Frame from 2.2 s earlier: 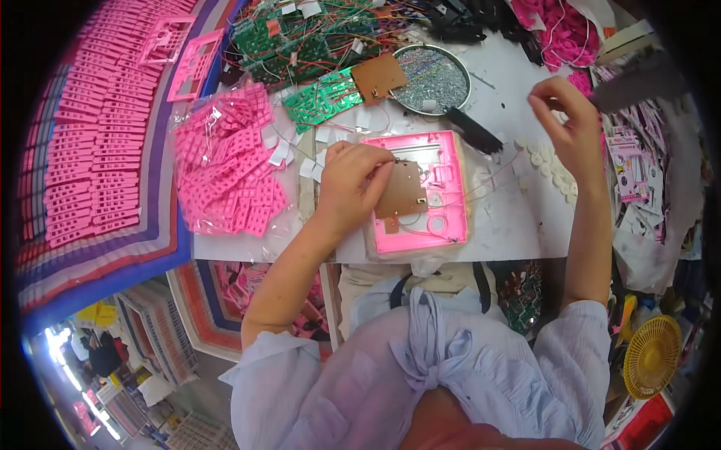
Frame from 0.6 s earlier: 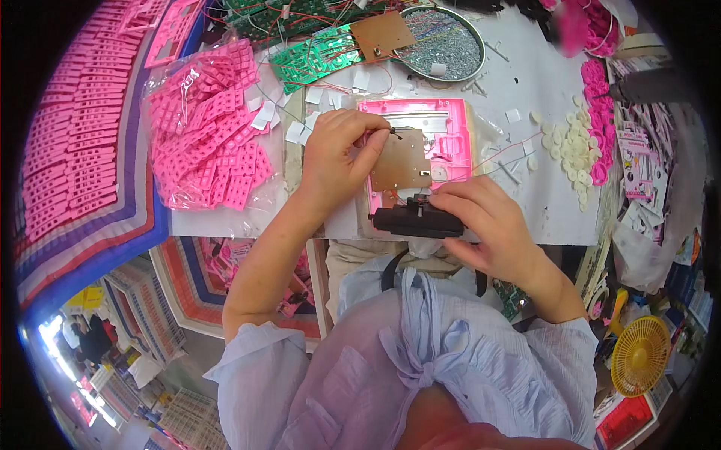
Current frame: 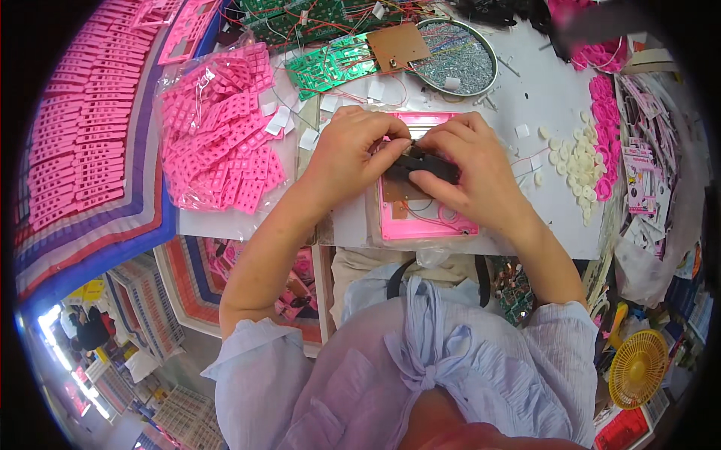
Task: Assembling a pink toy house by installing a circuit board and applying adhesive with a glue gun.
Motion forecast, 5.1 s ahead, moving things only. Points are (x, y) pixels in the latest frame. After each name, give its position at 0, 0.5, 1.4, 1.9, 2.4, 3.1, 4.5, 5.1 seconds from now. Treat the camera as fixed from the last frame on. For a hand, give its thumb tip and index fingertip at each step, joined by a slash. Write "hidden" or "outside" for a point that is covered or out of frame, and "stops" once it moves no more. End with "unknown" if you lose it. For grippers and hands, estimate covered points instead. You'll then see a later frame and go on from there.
black plastic mechanism: (421, 165) (419, 175) (422, 171) (425, 169) (426, 168) (425, 174) (429, 178) (421, 177)
left hand: (400, 146)/(401, 136) (396, 155)/(396, 145) (397, 167)/(400, 158) (398, 169)/(396, 159) (402, 166)/(399, 156) (401, 167)/(401, 155) (409, 169)/(406, 159) (404, 167)/(407, 155)
right hand: (420, 177)/(426, 146) (432, 187)/(432, 146) (431, 189)/(426, 149) (430, 191)/(431, 142) (429, 188)/(431, 145) (423, 153)/(432, 140) (426, 157)/(430, 145) (446, 192)/(440, 162)

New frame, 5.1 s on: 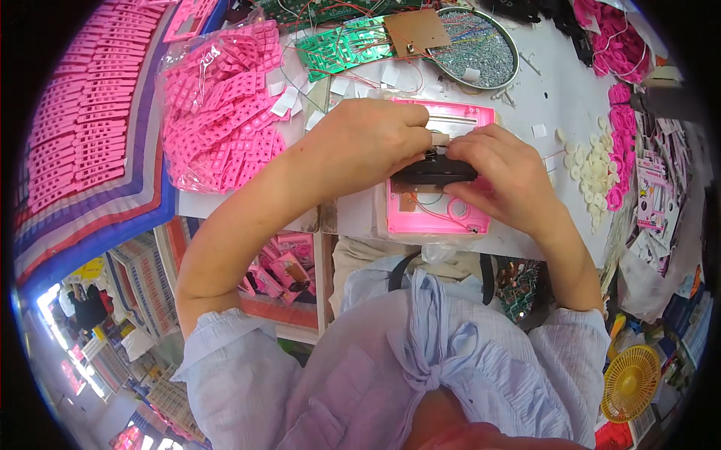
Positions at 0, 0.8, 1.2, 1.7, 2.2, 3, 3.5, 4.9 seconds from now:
black plastic mechanism: (434, 171) (422, 170) (417, 168) (422, 174) (420, 173) (430, 164) (427, 166) (448, 162)
left hand: (416, 158)/(421, 146) (419, 149)/(409, 141) (419, 146)/(411, 139) (421, 151)/(411, 144) (422, 150)/(413, 145) (418, 150)/(411, 142) (420, 147)/(409, 137) (469, 69)/(462, 62)
right hand: (458, 188)/(455, 157) (453, 184)/(435, 153) (453, 184)/(438, 152) (453, 179)/(447, 153) (455, 176)/(444, 150) (451, 181)/(441, 142) (448, 183)/(437, 148) unknown

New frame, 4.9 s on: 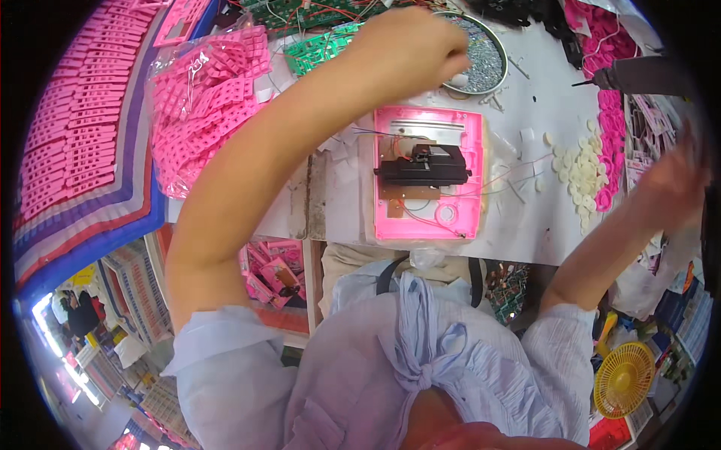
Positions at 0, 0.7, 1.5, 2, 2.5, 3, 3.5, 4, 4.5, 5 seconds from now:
black plastic mechanism: (422, 169) (422, 169) (422, 169) (431, 166) (420, 169) (412, 172) (424, 170) (436, 124) (437, 120) (431, 125)
dark gray electric screwdriver: (648, 75) (638, 146) (630, 245) (630, 211) (598, 194) (580, 192) (579, 144) hidden hidden hidden
left hand: (455, 74)/(448, 68) (458, 127)/(456, 116) (429, 191)/(422, 173) (407, 159)/(394, 150) (405, 194)/(403, 158) (411, 193)/(404, 162) (413, 193)/(404, 164) (399, 147)/(390, 105) (409, 129)/(405, 111) (409, 138)/(410, 121)
right hand: (673, 130)/(674, 105) (632, 144)/(629, 73) (554, 275)/(570, 196) (585, 236)/(592, 155) (492, 181)/(501, 115) (429, 175)/(453, 135) (446, 208)/(445, 73) (453, 104)/(441, 101) (459, 142)/(448, 97) (453, 143)/(442, 101)

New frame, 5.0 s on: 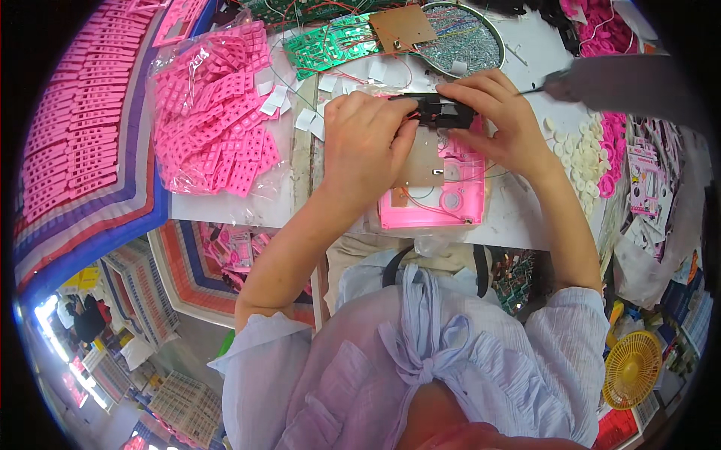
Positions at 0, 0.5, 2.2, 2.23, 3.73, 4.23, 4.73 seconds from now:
black plastic mechanism: (434, 111) (429, 113) (436, 108) (436, 108) (436, 108) (457, 108) (457, 112)
dark gray electric screwdriver: (631, 85) (631, 85) (600, 46) (601, 45) (659, 197) (667, 178) (608, 72)
left hand: (412, 126)/(412, 108) (400, 128)/(394, 91) (463, 19)/(457, 12) (469, 22)/(463, 15) (463, 155)/(466, 137) (438, 124)/(445, 103) (438, 129)/(445, 108)
right hand: (456, 130)/(444, 88) (455, 141)/(438, 92) (564, 0)/outside (566, 4)/outside (624, 205)/(611, 148) (630, 172)/(624, 128) (513, 57)/(521, 54)

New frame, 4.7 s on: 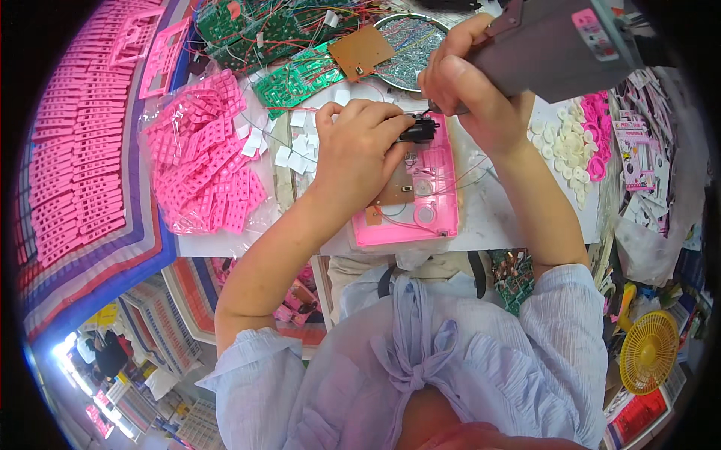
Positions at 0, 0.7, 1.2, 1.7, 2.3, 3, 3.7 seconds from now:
pink toy panel with brown circuit board: (408, 180) (298, 285) (253, 313) hidden hidden hidden hidden
black plastic mechanism: (415, 129) (239, 244) (233, 300) hidden hidden hidden hidden
round dark pink knob: hidden hidden (547, 35) (439, 219) (423, 186) stops
pink toy panel with keypad holes: (164, 57) (164, 57) (164, 57) (164, 57) (164, 57) (159, 56) (87, 107)
left hand: (406, 146)/(408, 124) (256, 264)/(238, 216) (242, 308)/(226, 289) (431, 265)/(410, 191) (410, 215)/(415, 171) (170, 67)/(148, 64) (67, 157)/(75, 134)
right hand: (448, 65)/(457, 59) (589, 14)/(573, 5) (544, 43)/(552, 27) (444, 198)/(449, 182) (431, 173)/(441, 167) (491, 182)/(488, 162) (608, 156)/(611, 147)

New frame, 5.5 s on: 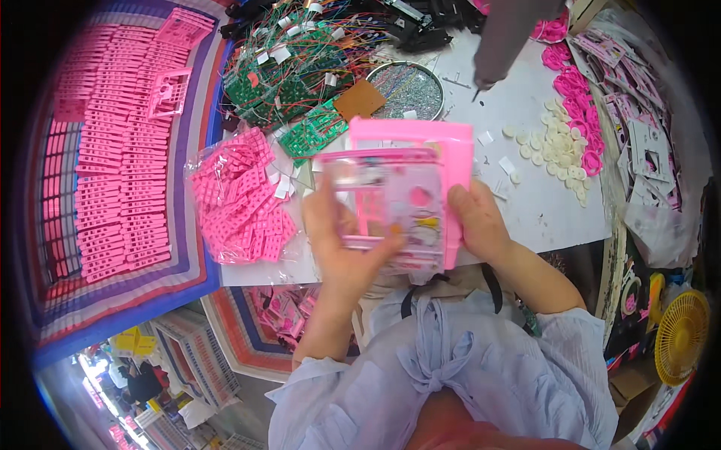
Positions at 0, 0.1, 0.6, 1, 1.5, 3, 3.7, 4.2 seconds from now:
pink toy panel with keypad holes: (415, 186) (412, 189) (397, 199) (382, 194) (375, 180) (410, 206) (404, 203) (404, 203)
printed cartoon faceplate card: (381, 210) (389, 211) (392, 219) (382, 212) (375, 196) hidden hidden hidden
left hand: (399, 231)/(320, 171) (400, 229)/(335, 167) (402, 230)/(336, 177) (320, 185)/(332, 173) (300, 182)/(325, 178) (359, 248)/(382, 232) (408, 247)/(421, 219) (406, 233)/(412, 205)
right hand: (447, 192)/(421, 175) (427, 216)/(415, 182) (413, 235)/(400, 194) (419, 236)/(399, 192) (429, 239)/(414, 195) (452, 204)/(431, 167) (512, 130)/(513, 118) (449, 196)/(451, 189)

